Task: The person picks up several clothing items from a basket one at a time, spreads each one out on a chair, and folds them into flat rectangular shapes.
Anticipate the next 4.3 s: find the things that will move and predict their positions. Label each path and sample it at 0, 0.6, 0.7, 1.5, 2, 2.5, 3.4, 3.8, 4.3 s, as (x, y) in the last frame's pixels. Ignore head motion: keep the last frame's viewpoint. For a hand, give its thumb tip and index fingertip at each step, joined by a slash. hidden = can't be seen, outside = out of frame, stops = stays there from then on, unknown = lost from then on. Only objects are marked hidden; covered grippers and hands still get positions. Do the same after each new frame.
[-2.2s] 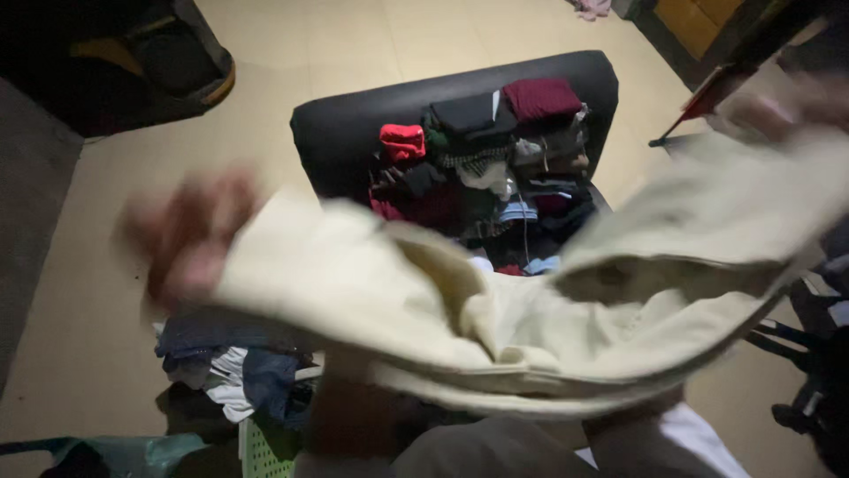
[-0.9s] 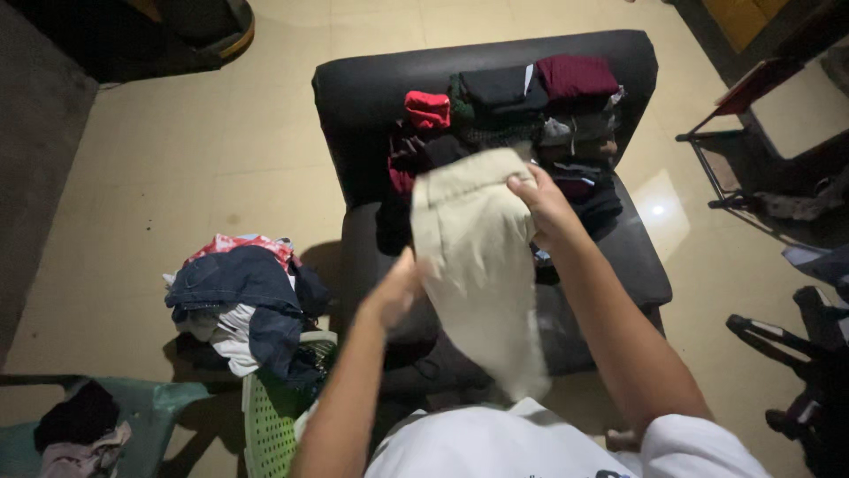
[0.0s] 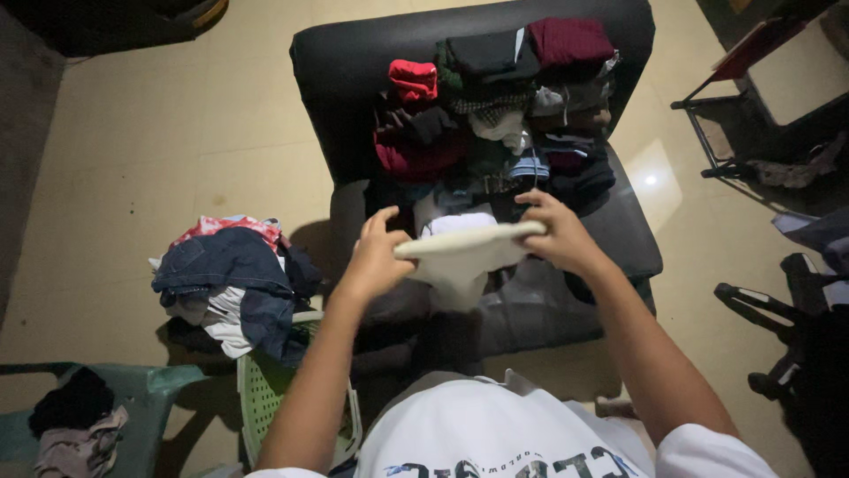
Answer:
cream trousers: (464, 252) (477, 350) (477, 360) (468, 238) (461, 280) (453, 277) (418, 285) (449, 271) (467, 231)
left hand: (409, 264)/(408, 246) (419, 327)/(397, 307) (426, 364)/(410, 332) (403, 197)/(416, 206) (408, 180)/(403, 167) (440, 263)/(477, 262) (382, 280)/(403, 269) (416, 279)/(428, 268) (423, 243)/(413, 245)
right hand: (522, 244)/(517, 228) (507, 312)/(506, 296) (509, 362)/(505, 344) (526, 222)/(521, 205) (503, 252)/(492, 227) (465, 258)/(456, 241) (480, 290)/(470, 279) (483, 289)/(477, 285) (492, 219)/(499, 207)

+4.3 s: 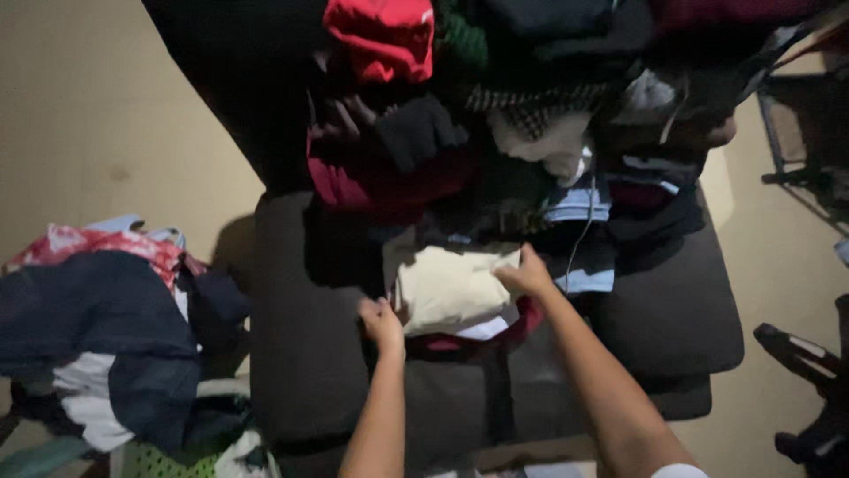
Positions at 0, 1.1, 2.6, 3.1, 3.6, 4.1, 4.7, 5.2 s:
cream trousers: (454, 288) (415, 331) stops
blue jeans: (100, 325) (100, 325) (160, 453) (467, 463) outside outside outside hidden
left hand: (386, 298)/(373, 292) (241, 458)/(199, 445) (138, 418)/(146, 406) outside outside outside outside unknown
right hand: (492, 272)/(502, 248) (306, 424)/(279, 378) outside outside/(576, 463) outside outside outside unknown

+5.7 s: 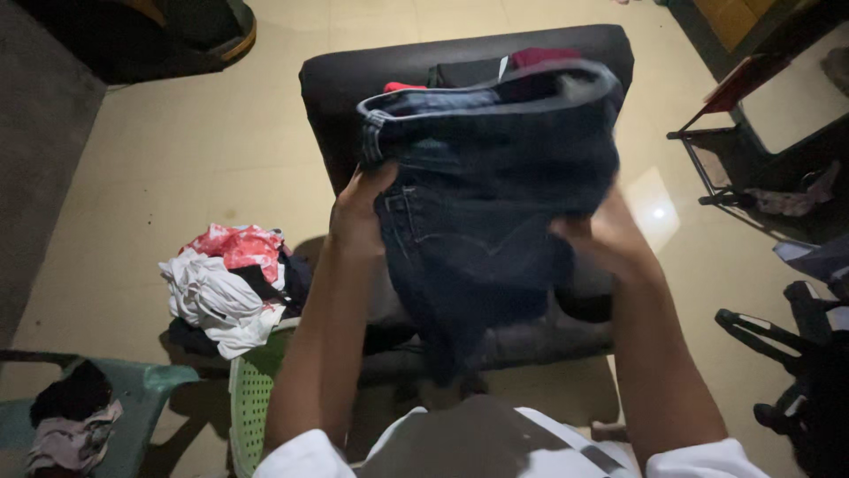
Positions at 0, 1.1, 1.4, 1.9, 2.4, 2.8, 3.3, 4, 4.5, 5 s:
blue jeans: (488, 206) (531, 220) (521, 256) (470, 298) (492, 273) (482, 299) (470, 302) (497, 265) (489, 313) (488, 321)
left hand: (383, 177)/(403, 151) (451, 239)/(444, 219) (456, 228)/(467, 225) (469, 222)/(467, 227) (455, 226)/(442, 199) (476, 284)/(497, 281) (442, 238)/(462, 229) (463, 306)/(445, 265) (451, 277)/(482, 268) (447, 272)/(475, 266)
right hand: (570, 213)/(607, 126) (594, 207)/(578, 181) (576, 191)/(581, 167) (470, 306)/(471, 211) (519, 238)/(507, 242) (500, 267)/(476, 277) (491, 287)/(477, 281) (521, 243)/(492, 250) (510, 257)/(471, 273) (500, 262)/(468, 282)

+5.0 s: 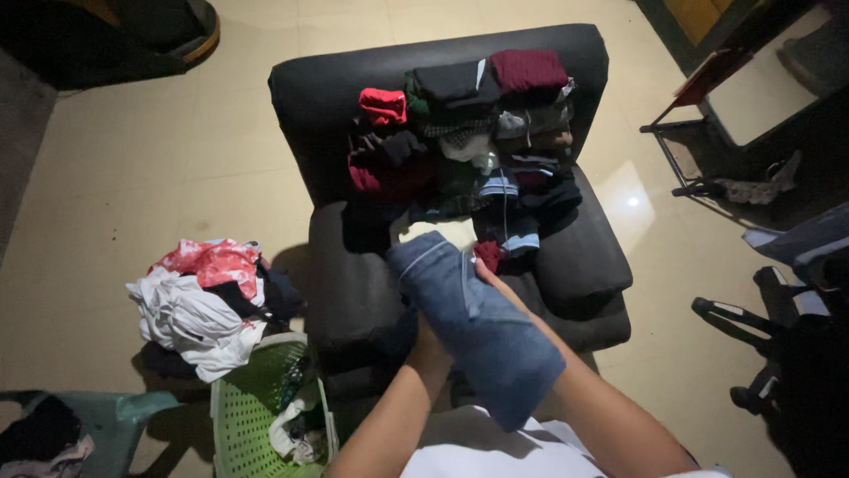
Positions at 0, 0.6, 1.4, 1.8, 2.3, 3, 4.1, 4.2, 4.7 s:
blue jeans: (475, 325) (479, 295) (475, 299) (470, 304) (484, 273) (464, 285) (448, 314) (441, 310) (421, 357)
left hand: (432, 277)/(460, 271) (437, 263)/(476, 258) (435, 240)/(465, 233) (422, 249)/(450, 241) (428, 259)/(449, 250) (430, 256)/(474, 254) (387, 278)/(427, 268) (386, 277)/(422, 267) (387, 310)/(426, 321)
right hand: (484, 266)/(454, 287) (501, 254)/(493, 242) (499, 281)/(465, 294) (468, 308)/(479, 253) (519, 273)/(499, 253) (471, 320)/(491, 251) (459, 306)/(460, 269) (455, 301)/(449, 273) (441, 340)/(452, 315)

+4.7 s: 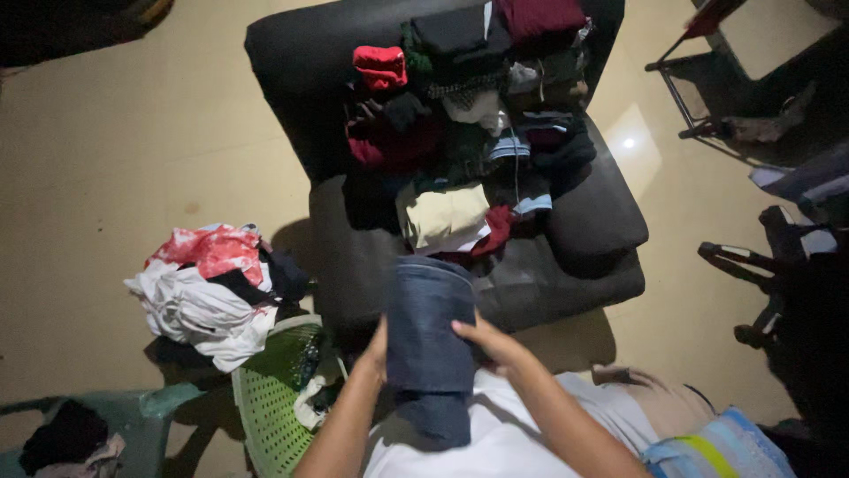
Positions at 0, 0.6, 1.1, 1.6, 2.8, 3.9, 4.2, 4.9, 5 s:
blue jeans: (431, 345) (523, 244) (526, 189) (524, 192) hidden hidden hidden (518, 209) (518, 209)
white T-shirt: (192, 312) (192, 312) (192, 312) (192, 312) (222, 325) (220, 323) (197, 273) (318, 240) (351, 250)
black garment: (240, 285) (240, 285) (240, 285) (240, 285) (240, 285) (250, 341) (229, 332) (201, 327) (201, 327)
left hand: (392, 300)/(432, 307) (471, 273)/(477, 277) (505, 242)/(514, 215) (518, 247)/(511, 230) (291, 386)/(286, 390) (224, 333)/(222, 329) (206, 346)/(206, 344) (287, 273)/(275, 269) (289, 281)/(292, 279)
right hand: (451, 327)/(459, 298) (534, 275)/(538, 273) (530, 232)/(563, 231) (523, 240)/(526, 209) (273, 336)/(264, 329) (248, 305)/(258, 305) (185, 242)/(192, 243) (292, 190)/(291, 199) (349, 179)/(348, 189)

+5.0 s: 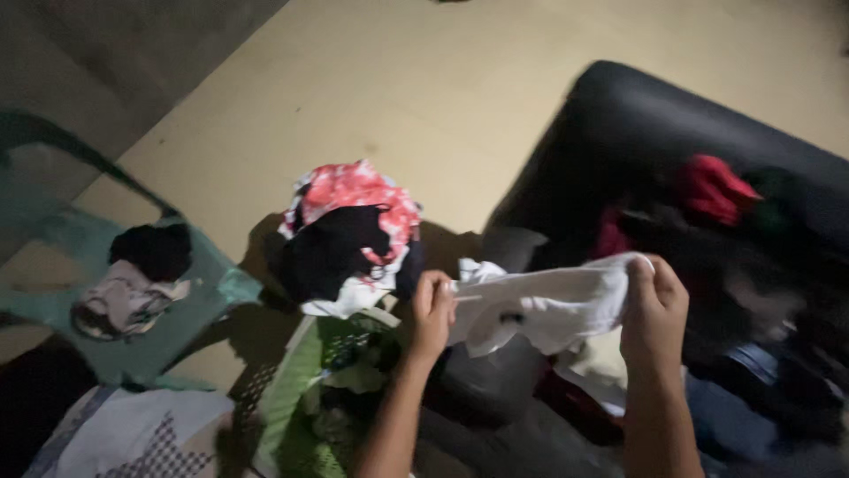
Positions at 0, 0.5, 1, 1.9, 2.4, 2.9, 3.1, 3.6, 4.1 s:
white T-shirt: (537, 305) outside outside outside outside outside outside outside (636, 464)
left hand: (458, 284)/(458, 282) outside/(673, 440) (640, 470)/(652, 459) (630, 291)/(653, 279) (563, 327)/(546, 318) (661, 406)/(675, 402) (609, 362)/(618, 344) (665, 441)/(660, 405) (476, 285)/(480, 295)
right hand: (637, 260)/(619, 265) outside outside outside outside outside outside outside outside

